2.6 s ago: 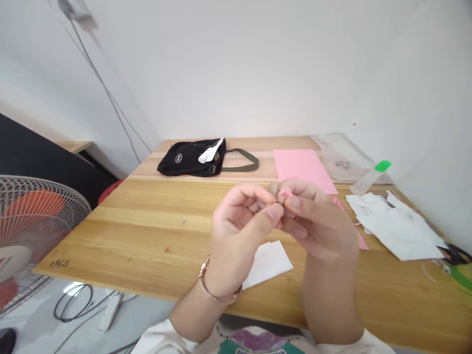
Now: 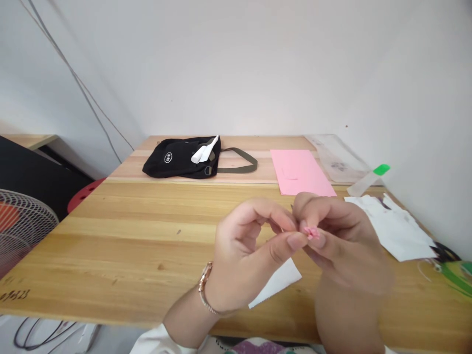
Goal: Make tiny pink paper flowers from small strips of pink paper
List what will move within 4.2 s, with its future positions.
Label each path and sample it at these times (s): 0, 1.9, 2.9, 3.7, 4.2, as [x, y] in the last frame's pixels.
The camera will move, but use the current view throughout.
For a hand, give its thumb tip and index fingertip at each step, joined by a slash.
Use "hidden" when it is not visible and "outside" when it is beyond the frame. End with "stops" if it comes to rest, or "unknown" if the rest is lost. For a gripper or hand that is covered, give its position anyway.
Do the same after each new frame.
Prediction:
tiny pink paper flower: [310, 233] [256, 205] [289, 224] [297, 264] [321, 244]
left hand: [304, 236]/[291, 232] [250, 215]/[267, 200] [286, 226]/[280, 220] [295, 261]/[288, 252] [302, 238]/[285, 238]
right hand: [305, 230]/[307, 236] [268, 263]/[256, 204] [308, 231]/[294, 219] [295, 262]/[293, 262] [317, 240]/[320, 243]

